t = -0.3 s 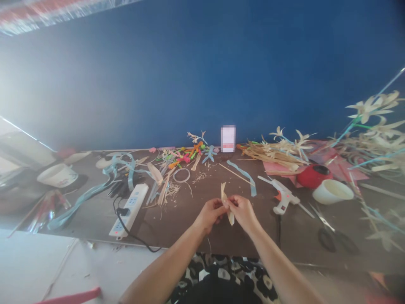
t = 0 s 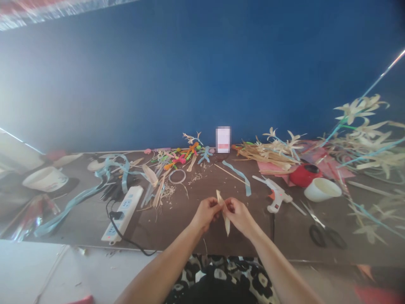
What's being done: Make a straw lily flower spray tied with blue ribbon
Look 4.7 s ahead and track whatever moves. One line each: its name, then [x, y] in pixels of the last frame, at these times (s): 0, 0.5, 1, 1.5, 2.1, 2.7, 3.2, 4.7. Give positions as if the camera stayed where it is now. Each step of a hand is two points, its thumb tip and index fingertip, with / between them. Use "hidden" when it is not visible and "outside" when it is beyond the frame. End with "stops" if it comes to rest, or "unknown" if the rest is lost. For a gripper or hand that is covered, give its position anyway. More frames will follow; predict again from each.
flat pale straw strip: [224, 211] [224, 209] [222, 214] [225, 222] [227, 223] [217, 222] [213, 215] [216, 201]
left hand: [223, 203]/[221, 206] [217, 198]/[217, 201] [214, 195]/[214, 199] [217, 200]/[219, 203] [217, 201]/[217, 204] [212, 199]/[210, 201] unknown
right hand: [223, 208]/[223, 209] [230, 219]/[234, 225] [227, 225]/[229, 228] [226, 213]/[225, 217] [228, 219]/[228, 219] [223, 227]/[217, 223] [220, 230]/[219, 231] [224, 215]/[224, 219]

